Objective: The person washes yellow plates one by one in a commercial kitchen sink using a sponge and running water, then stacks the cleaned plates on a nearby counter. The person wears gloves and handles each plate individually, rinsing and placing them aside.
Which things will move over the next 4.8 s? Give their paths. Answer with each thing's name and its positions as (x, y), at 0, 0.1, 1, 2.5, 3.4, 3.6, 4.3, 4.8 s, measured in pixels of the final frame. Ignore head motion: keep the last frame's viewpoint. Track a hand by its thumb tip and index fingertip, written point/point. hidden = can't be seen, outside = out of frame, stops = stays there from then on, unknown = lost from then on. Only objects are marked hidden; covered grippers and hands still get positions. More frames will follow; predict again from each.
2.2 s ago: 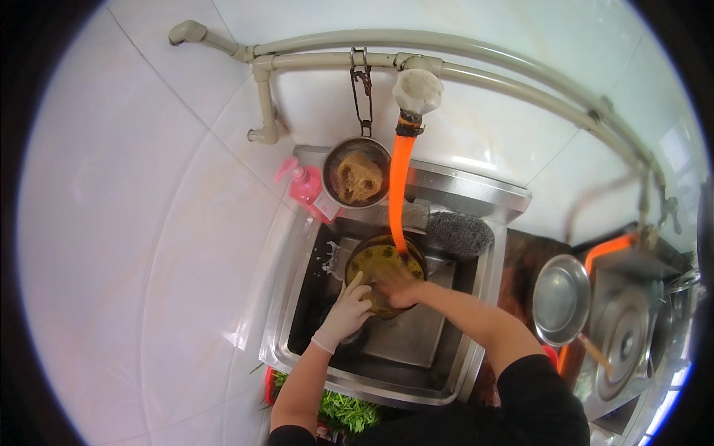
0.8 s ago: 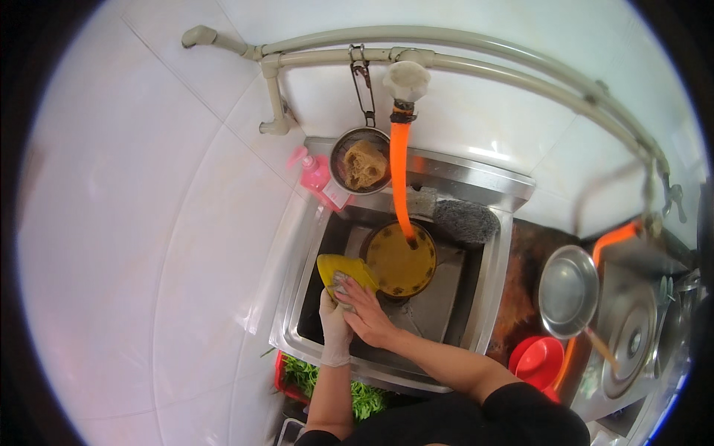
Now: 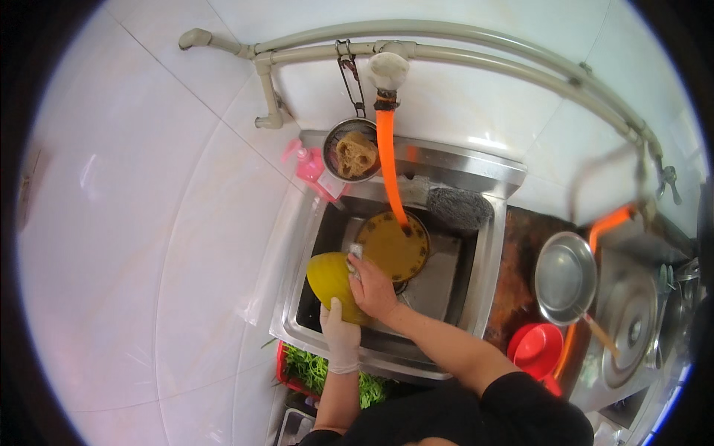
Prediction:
yellow patterned bowl: (340, 285) (337, 292) (417, 311) (404, 304) (404, 304) (404, 304) (404, 304) hidden
yellow patterned bowl: (393, 245) (393, 245) (393, 245) (362, 281) (332, 287) (338, 290) (414, 311) (409, 308)
silver-grey scouring sponge: (355, 259) (358, 267) (406, 235) (392, 238) (350, 268) (349, 263) (404, 229) (387, 254)
left hand: (333, 298)/(332, 281) (323, 304)/(322, 286) (444, 338)/(444, 328) (357, 292)/(350, 287) (323, 301)/(317, 285) (319, 305)/(319, 288) (408, 326)/(409, 320) (428, 319)/(420, 308)
right hand: (353, 282)/(351, 262) (362, 284)/(356, 267) (403, 248)/(406, 233) (387, 252)/(384, 240) (353, 281)/(350, 266) (355, 279)/(347, 265) (404, 236)/(402, 232) (396, 272)/(387, 263)

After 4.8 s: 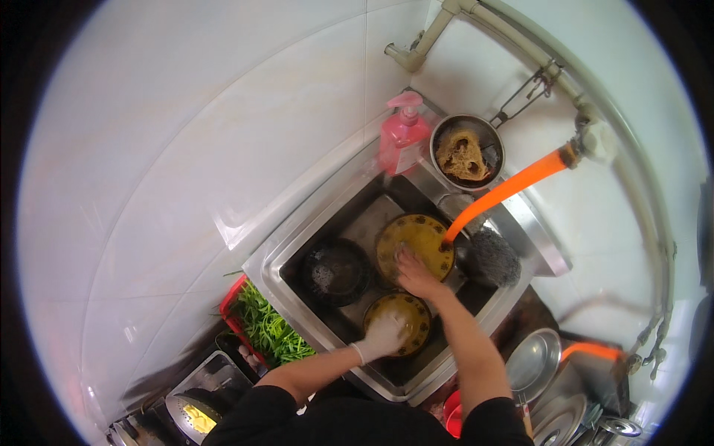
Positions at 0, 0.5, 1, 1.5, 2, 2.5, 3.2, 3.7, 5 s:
yellow patterned bowl: (415, 249) (415, 249) (408, 262) (351, 272) (371, 275) (365, 276) (407, 332) (405, 322) (405, 322)
yellow patterned bowl: hidden hidden (417, 249) (417, 249) (417, 249) (417, 249) (417, 249) (417, 249) (343, 275)
silver-grey scouring sponge: (402, 253) (389, 265) (387, 266) (386, 268) (389, 261) (393, 250) (428, 241) (429, 239) (374, 266)
left hand: (404, 336)/(402, 321) (383, 283)/(381, 268) (398, 289)/(391, 273) (346, 277)/(347, 258) (352, 294)/(354, 266) (350, 286)/(354, 264) (414, 357)/(414, 347) (381, 290)/(377, 252) (336, 275)/(338, 262)
right hand: (401, 276)/(395, 261) (394, 273)/(388, 262) (399, 273)/(397, 263) (395, 269)/(388, 260) (390, 239)/(373, 238) (380, 272)/(385, 252) (411, 257)/(415, 247) (423, 259)/(420, 242) (378, 277)/(370, 265)

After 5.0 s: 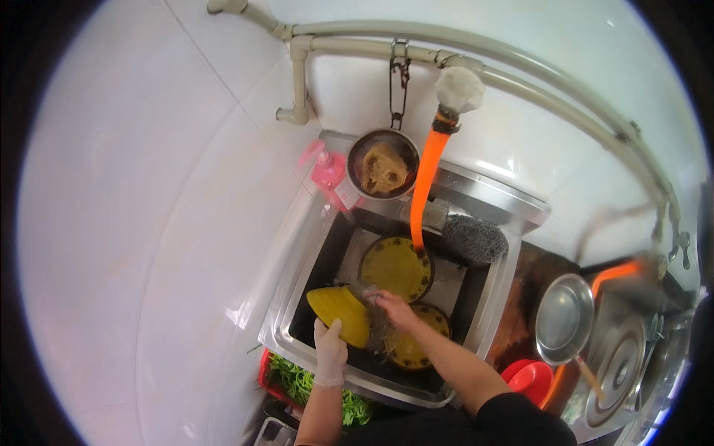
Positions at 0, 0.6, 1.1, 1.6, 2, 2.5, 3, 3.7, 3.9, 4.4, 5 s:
yellow patterned bowl: (340, 314) (345, 303) (348, 310) (421, 341) (415, 334) stops
yellow patterned bowl: (396, 270) (396, 270) (396, 270) (396, 270) (396, 270) (396, 270) (387, 306) (364, 312) (349, 306) (356, 318) (425, 342)
silver-grey scouring sponge: (369, 295) (384, 280) (373, 289) (408, 251) (413, 290) (418, 266) (405, 254) (392, 270) (387, 277) (370, 297) (408, 253)
left hand: (334, 317)/(331, 305) (333, 320)/(324, 299) (333, 323)/(329, 304) (435, 367)/(435, 361) (386, 317)/(371, 288) (382, 308)/(382, 296) (378, 313)/(371, 307) (358, 332)/(354, 309) (338, 321)/(337, 304) (333, 328)/(337, 312) (442, 372)/(439, 365)
right hand: (376, 303)/(366, 296) (381, 285)/(374, 275) (375, 307)/(370, 288) (403, 268)/(401, 257) (415, 289)/(411, 286) (418, 292)/(414, 283) (401, 264)/(402, 252) (357, 277)/(353, 270) (382, 283)/(376, 281) (368, 317)/(366, 298) (401, 263)/(402, 248)

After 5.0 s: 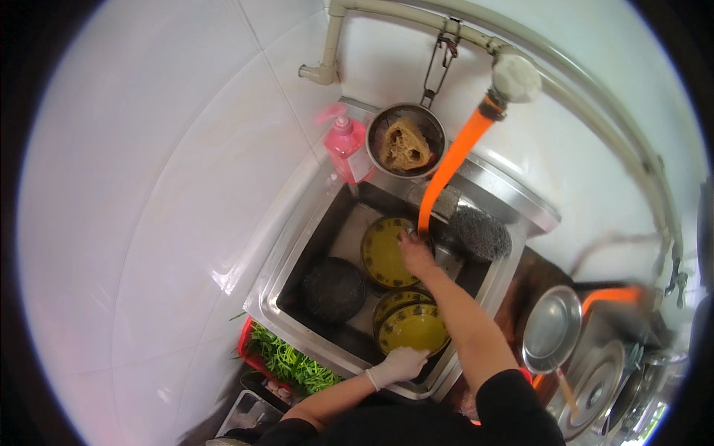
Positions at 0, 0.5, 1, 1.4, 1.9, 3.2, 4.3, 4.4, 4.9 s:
yellow patterned bowl: (394, 251) (394, 251) (394, 251) (408, 260) (388, 254) (402, 323) stops
silver-grey scouring sponge: (408, 236) (406, 236) (389, 279) (425, 239) (411, 234) (415, 257) (399, 238) (394, 255) (408, 247)
left hand: (427, 363)/(425, 355) (380, 289)/(372, 255) (383, 289)/(379, 273) (404, 265)/(408, 268) (365, 249)/(376, 243) (412, 339)/(413, 320) (379, 242)/(388, 238) (365, 250)/(376, 244) (362, 250)/(373, 244)
right hand: (400, 245)/(403, 231) (405, 258)/(394, 244) (407, 283)/(399, 279) (422, 265)/(417, 249) (401, 245)/(402, 237) (409, 260)/(407, 253) (394, 255)/(393, 242) (388, 273)/(386, 259) (400, 261)/(405, 243)

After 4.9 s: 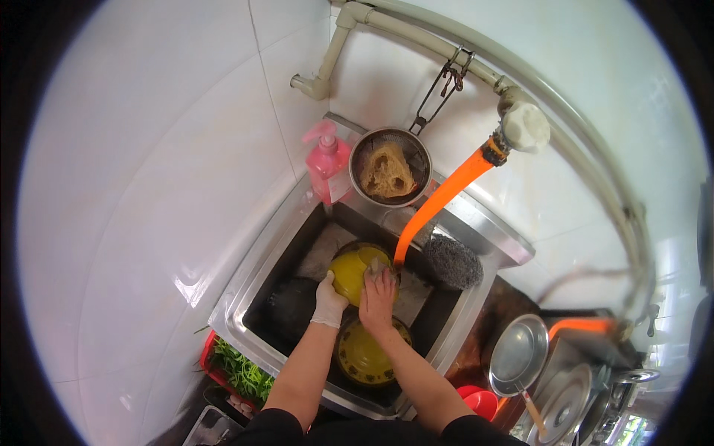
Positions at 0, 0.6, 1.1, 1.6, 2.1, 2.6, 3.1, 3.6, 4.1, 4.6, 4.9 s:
yellow patterned bowl: (359, 275) (365, 332) (371, 342) (371, 342) (371, 342) (371, 342) (371, 342) (371, 342) hidden hidden hidden
yellow patterned bowl: hidden (361, 271) (361, 271) (361, 271) (366, 279) (355, 272) (351, 275) (388, 356) (370, 341) stops
yellow patterned bowl: hidden hidden hidden hidden (351, 261) (351, 261) (351, 261) (351, 261) (351, 261) (351, 261) (367, 260)
silver-grey scouring sponge: (378, 271) (389, 263) (358, 300) (377, 292) (404, 281) (401, 278) (398, 276) (385, 264) (372, 300) (391, 286) (392, 277)
left hand: (331, 270)/(342, 265) (342, 337)/(346, 337) (373, 365)/(374, 349) (340, 293)/(340, 269) (367, 306)/(362, 304) (345, 272)/(348, 264) (319, 270)/(328, 264) (374, 377)/(372, 374) (340, 330)/(335, 306) (349, 301)/(351, 286) (377, 293)/(379, 285)
right hand: (369, 285)/(376, 267) (382, 269)/(382, 260) (368, 301)/(359, 296) (370, 296)/(370, 290) (401, 289)/(401, 278) (378, 263)/(381, 257) (396, 270)/(395, 269) (382, 275)/(382, 260) (374, 296)/(361, 294) (396, 295)/(388, 292) (385, 289)/(384, 271)

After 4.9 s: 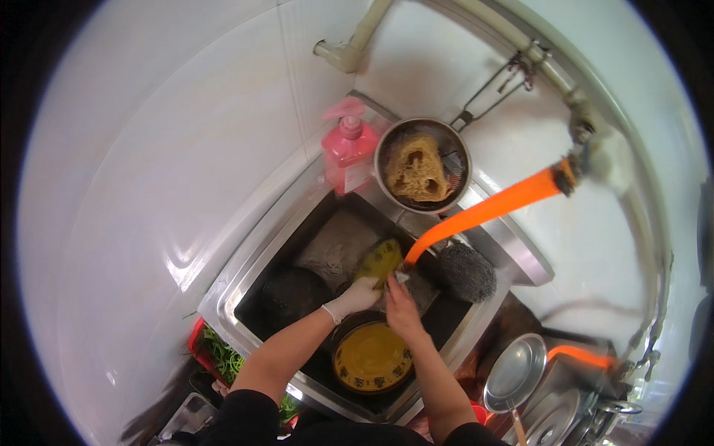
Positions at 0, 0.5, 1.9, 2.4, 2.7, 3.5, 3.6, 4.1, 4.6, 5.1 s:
yellow patterned bowl: (379, 265) (361, 267) (389, 367) (373, 355) (367, 349) (394, 285) (390, 286) (392, 288) stops
silver-grey scouring sponge: (399, 279) hidden (447, 298) (487, 288) stops
orange tap hose: (474, 215) (474, 215) (474, 215) (474, 215) (445, 228) (453, 221) stops
left hand: (381, 293)/(384, 284) (345, 259)/(354, 254) (379, 399)/(384, 383) (379, 394)/(378, 370) (321, 334)/(340, 332) (338, 285)/(358, 291) (336, 279)/(353, 284) (341, 289)/(361, 289) (345, 320)/(354, 326) (341, 328)/(353, 330)
right hand: (392, 292)/(392, 272) (382, 269)/(388, 262) (450, 313)/(442, 294) (447, 286)/(448, 263) (369, 284)/(377, 264) (402, 284)/(408, 273) (412, 286)/(419, 274) (427, 311)/(433, 306) (408, 269)/(424, 251) (418, 220)/(421, 211)

